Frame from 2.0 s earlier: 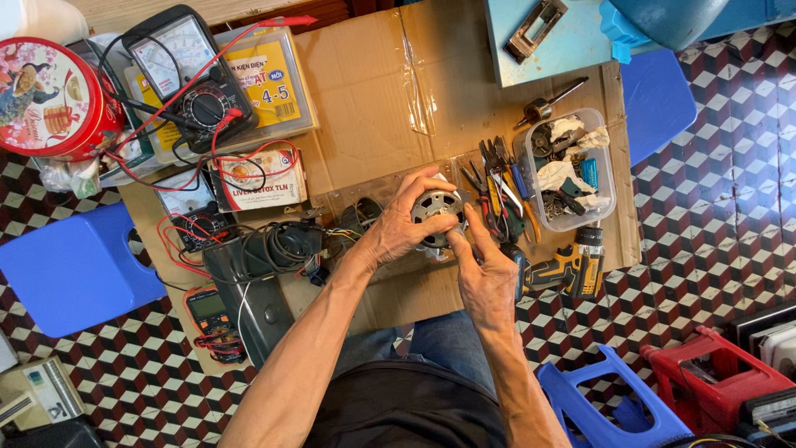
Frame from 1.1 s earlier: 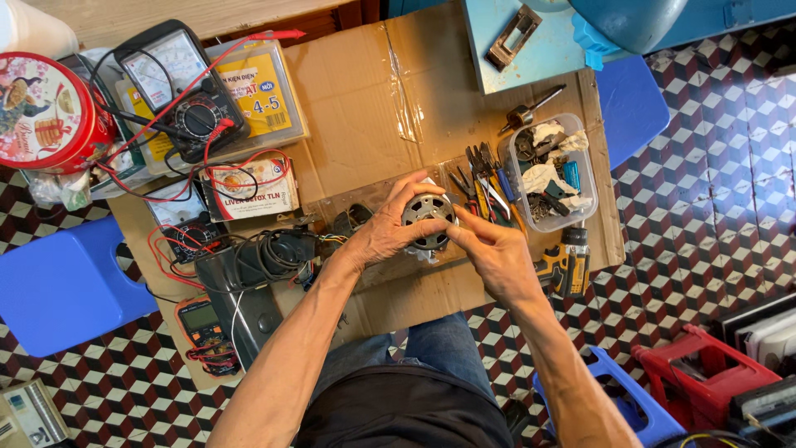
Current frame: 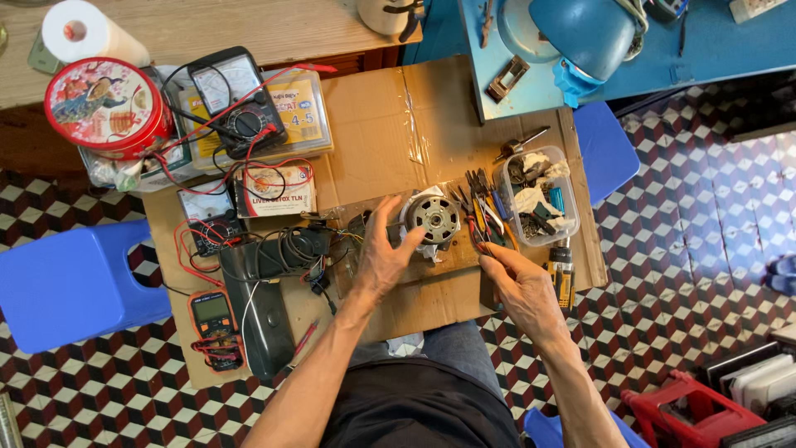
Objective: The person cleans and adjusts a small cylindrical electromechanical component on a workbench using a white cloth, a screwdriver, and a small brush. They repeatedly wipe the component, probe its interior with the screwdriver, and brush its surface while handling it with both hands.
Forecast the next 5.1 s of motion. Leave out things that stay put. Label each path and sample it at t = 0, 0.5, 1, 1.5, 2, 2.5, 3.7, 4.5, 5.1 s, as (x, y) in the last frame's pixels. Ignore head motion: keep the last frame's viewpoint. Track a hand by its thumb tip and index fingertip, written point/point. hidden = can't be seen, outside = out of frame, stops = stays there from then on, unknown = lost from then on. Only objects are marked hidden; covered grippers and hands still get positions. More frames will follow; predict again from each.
orange-handled knife: (481, 245) (458, 198) (464, 167) (488, 195) (491, 208) (488, 210) (484, 219) (479, 210) (463, 205)
black fan stand with wrapped cord: (261, 289) (261, 289) (261, 289) (261, 289) (262, 276) (275, 265) (300, 202) (292, 217) (292, 217)
wired motor stator: (361, 229) (361, 229) (361, 229) (361, 229) (361, 229) (372, 240) (375, 248) (376, 236) (376, 236)
left hand: (422, 231)/(396, 199) (462, 223)/(402, 199) (397, 268)/(378, 269) (317, 255)/(331, 254) (283, 286)/(226, 286) (291, 283)/(260, 289) (310, 219)/(281, 195) (463, 238)/(411, 200) (452, 248)/(419, 201)
right hand: (487, 263)/(482, 249) (473, 203)/(465, 192) (462, 169)/(465, 180) (452, 172)/(448, 187) (461, 170)/(472, 204) (462, 174)/(473, 208) (457, 184)/(465, 216) (487, 191)/(474, 193) (476, 213)/(468, 198)

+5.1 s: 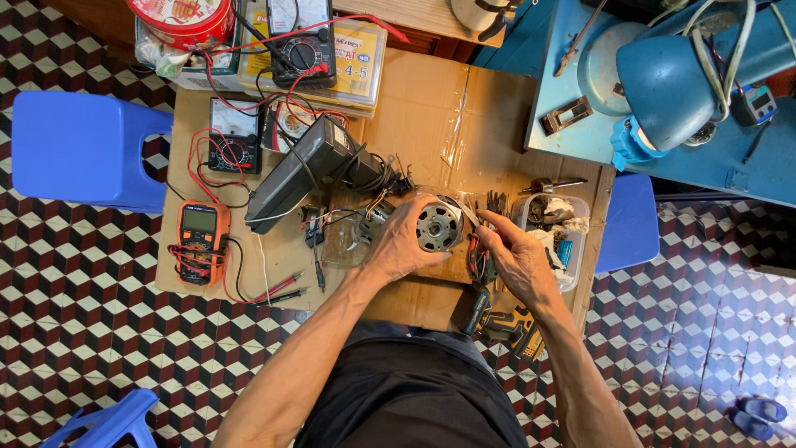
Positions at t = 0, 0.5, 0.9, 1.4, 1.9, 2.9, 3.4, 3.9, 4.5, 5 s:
orange-handled knife: (474, 220) (478, 252) (471, 267) (497, 245) (521, 247) (441, 313) (454, 298) (462, 288) (471, 276) (465, 349)
round metal motor housing: (435, 227) (431, 225) (437, 221) (434, 221) (432, 218) (429, 234) (444, 208) (451, 195) (463, 181) (457, 174)
brown wooden board: (361, 253) (361, 253) (361, 253) (361, 253) (361, 253) (397, 250) (412, 223) (421, 209) (429, 199) (471, 182)
white cloth: (418, 237) (418, 237) (418, 237) (418, 237) (418, 237) (400, 230) (412, 207) (419, 196) (430, 184) (425, 181)
wired motor stator: (376, 221) (376, 221) (376, 221) (376, 221) (376, 221) (375, 224) (390, 201) (399, 190) (407, 178) (406, 174)
left hand: (446, 257)/(434, 200) (422, 268)/(407, 192) (425, 259)/(423, 189) (432, 256)/(422, 192) (427, 258)/(399, 193) (339, 254)/(317, 245) (350, 235)/(330, 228) (357, 230)/(339, 221) (370, 224)/(348, 205) (399, 230)/(384, 200)
right hand: (483, 233)/(481, 215) (457, 231)/(464, 227) (462, 240)/(450, 233) (522, 228)/(503, 225) (516, 218)/(507, 236) (454, 264)/(443, 268) (462, 243)/(455, 251) (469, 235)/(461, 238) (477, 225)/(470, 229) (466, 297)/(453, 303)

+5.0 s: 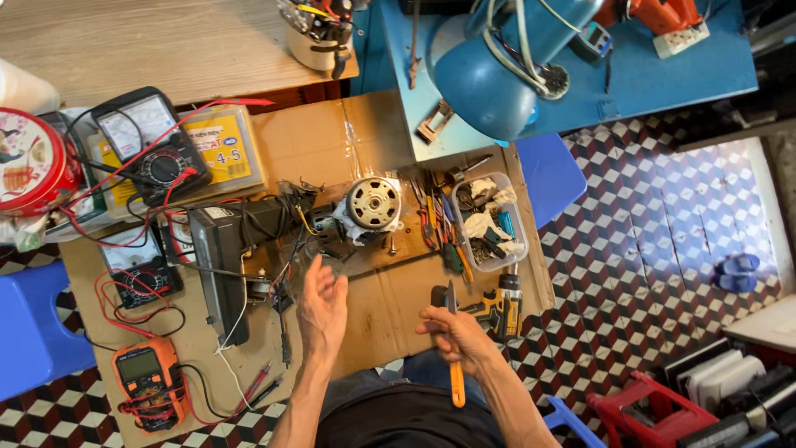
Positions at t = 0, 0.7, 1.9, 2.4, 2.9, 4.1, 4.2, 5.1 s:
orange-handled knife: (455, 358) (420, 218) (402, 206) stops
left hand: (343, 279)/(318, 257) (402, 210)/(346, 186) (390, 211)/(368, 184) (388, 213)/(371, 187) stops
right hand: (434, 309)/(427, 319) (425, 225)/(418, 211) (404, 213)/(398, 188) (406, 222)/(402, 193) (402, 221)/(405, 206) (398, 216)/(399, 195) (399, 214)/(399, 192) (399, 217)/(407, 196)

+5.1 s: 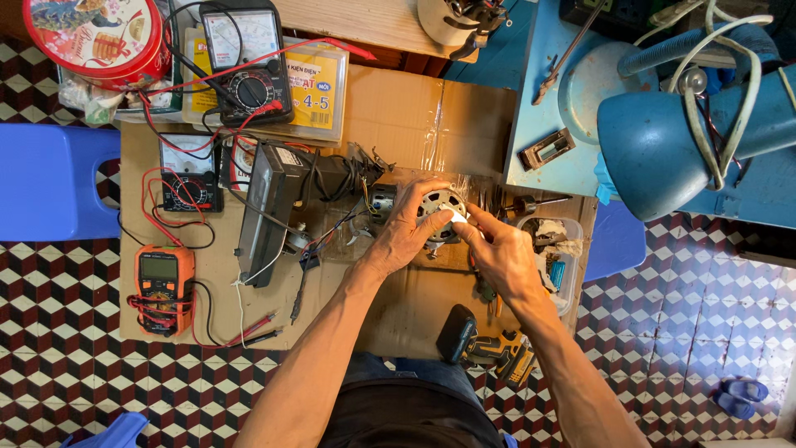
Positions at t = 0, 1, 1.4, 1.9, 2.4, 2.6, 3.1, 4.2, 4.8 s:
orange-handled knife: (463, 221) (485, 245) (450, 225) (454, 231) (457, 229) (456, 232) (458, 231) (466, 238) (464, 238)
left hand: (450, 215)/(445, 185) (438, 244)/(438, 171) (441, 242)/(435, 174) (445, 249)/(441, 176) (456, 243)/(447, 182) (458, 244)/(447, 185) (460, 245)/(450, 186) (455, 257)/(454, 185) (458, 253)/(458, 188)
right hand: (459, 228)/(472, 207) (478, 261)/(466, 256) (459, 231)/(459, 253) (464, 234)/(469, 255) (467, 239)/(477, 246) (465, 236)/(477, 250) (467, 237)/(485, 251) (475, 246)/(472, 239) (470, 249)/(480, 252)

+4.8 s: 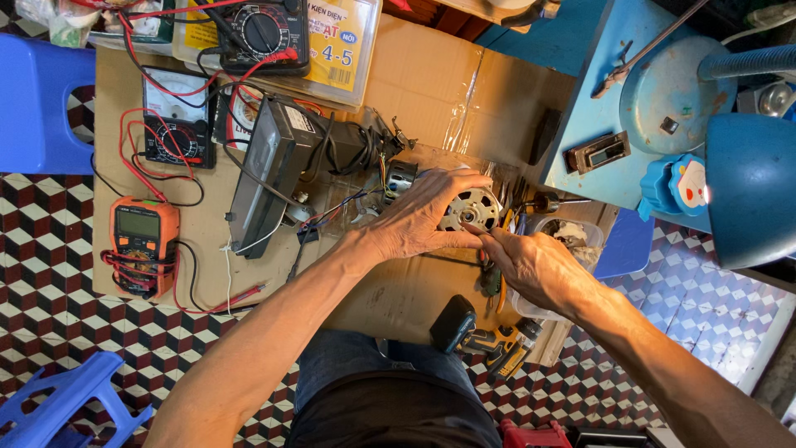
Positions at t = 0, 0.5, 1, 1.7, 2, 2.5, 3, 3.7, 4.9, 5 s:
orange-handled knife: (480, 233) (479, 232) (477, 232) (490, 230) (482, 228) (476, 231) (483, 235) (519, 273) (466, 263) (466, 260)
round metal motor housing: (470, 213) (470, 213) (469, 213) (470, 211) (471, 210) (470, 212) (472, 214) (458, 204) (452, 199) (449, 202)
left hand: (474, 251)/(486, 180) (477, 250)/(485, 180) (476, 251)/(485, 180) (474, 262)/(486, 175) (475, 260)/(488, 176) (474, 256)/(491, 181) (471, 260)/(492, 181) (399, 238)/(410, 157) (472, 221)/(438, 158) (459, 183)/(427, 155)
right hand: (486, 246)/(495, 249) (485, 245)/(469, 224) (483, 251)/(501, 284) (501, 241)/(503, 239) (489, 234)/(502, 245) (479, 246)/(491, 253) (488, 239)/(496, 257) (518, 279)/(506, 258) (470, 223)/(463, 215) (463, 223)/(463, 211)

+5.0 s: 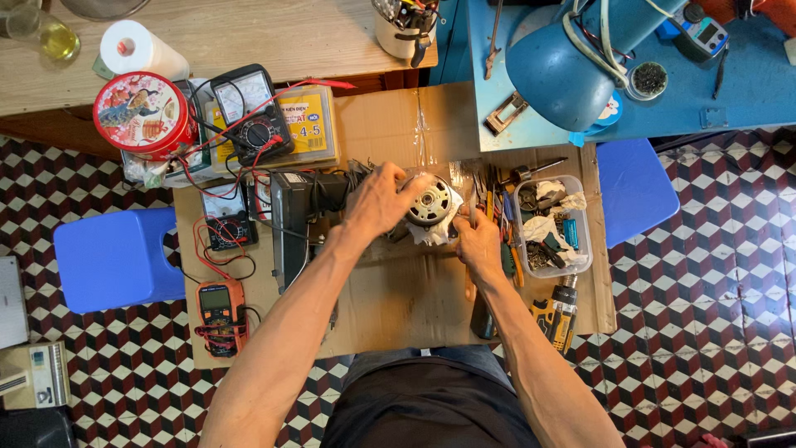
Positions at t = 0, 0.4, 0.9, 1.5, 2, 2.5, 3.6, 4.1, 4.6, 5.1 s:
orange-handled knife: (473, 249) (483, 240) (487, 227) (485, 215) (479, 234) (490, 211) (463, 229) (475, 211) (444, 217) (442, 216)
left hand: (426, 181)/(401, 174) (418, 220)/(415, 173) (442, 225)/(407, 185) (449, 236)/(408, 193) (436, 234)/(404, 162) (445, 220)/(404, 145) outside/(526, 439) (415, 246)/(408, 240) (413, 204)/(407, 189) (437, 219)/(426, 174)
right hand: (455, 218)/(454, 210) (463, 215)/(463, 203) (470, 203)/(474, 203) (475, 207)/(473, 207) (459, 210)/(458, 216) (475, 186)/(464, 185) (469, 249)/(468, 237) (476, 226)/(480, 209) (454, 236)/(453, 213) (449, 231)/(454, 202)

